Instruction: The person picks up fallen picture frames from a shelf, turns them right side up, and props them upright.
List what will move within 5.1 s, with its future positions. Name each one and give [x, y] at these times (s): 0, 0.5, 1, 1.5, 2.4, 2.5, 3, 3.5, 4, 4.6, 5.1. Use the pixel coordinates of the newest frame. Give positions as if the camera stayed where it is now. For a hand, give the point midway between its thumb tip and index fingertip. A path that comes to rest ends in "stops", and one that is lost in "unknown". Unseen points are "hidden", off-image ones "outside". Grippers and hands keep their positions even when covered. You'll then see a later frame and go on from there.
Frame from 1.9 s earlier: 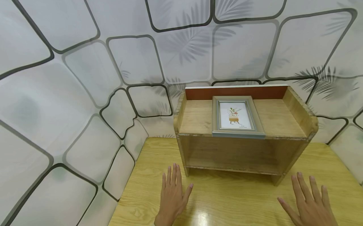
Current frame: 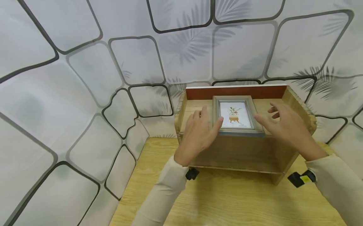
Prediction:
silver picture frame with plant print: [235, 115] [235, 115] [235, 115] [235, 113] [238, 98] [238, 97] [240, 90] [242, 91] stops
left hand: [213, 114] [217, 120] [216, 123] [215, 121] [218, 108] [218, 105] [220, 98] [220, 99] [220, 97] stops
right hand: [262, 110] [254, 120] [249, 122] [246, 117] [254, 100] [255, 98] [260, 92] [261, 94] [261, 95] [265, 70] [228, 63]

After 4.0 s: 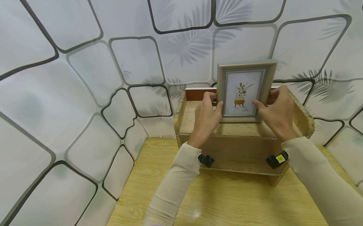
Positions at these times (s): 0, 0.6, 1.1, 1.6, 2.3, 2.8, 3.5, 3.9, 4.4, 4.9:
left hand: [219, 98] [218, 97] [219, 97] [219, 100] [222, 102] [226, 104] [232, 106] [234, 107] [236, 107] [228, 110]
right hand: [261, 97] [265, 72] [228, 65] [224, 70] [226, 71] [228, 72] [229, 74] [230, 76] stops

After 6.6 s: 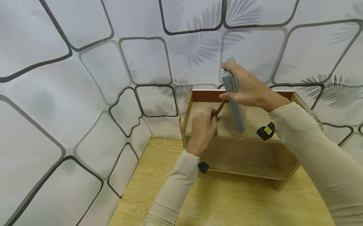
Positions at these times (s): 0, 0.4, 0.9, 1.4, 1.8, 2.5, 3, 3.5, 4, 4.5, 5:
silver picture frame with plant print: [235, 94] [234, 94] [234, 94] [234, 94] [233, 95] [240, 94] [243, 94] [246, 94] [248, 94] stops
left hand: [216, 114] [216, 112] [229, 107] [238, 112] [237, 112] [234, 113] [232, 112] [231, 108] [230, 106] [228, 102] [228, 101]
right hand: [221, 80] [219, 80] [233, 53] [226, 59] [227, 61] [238, 62] [245, 62] [251, 61] [256, 61] [258, 61] [259, 61]

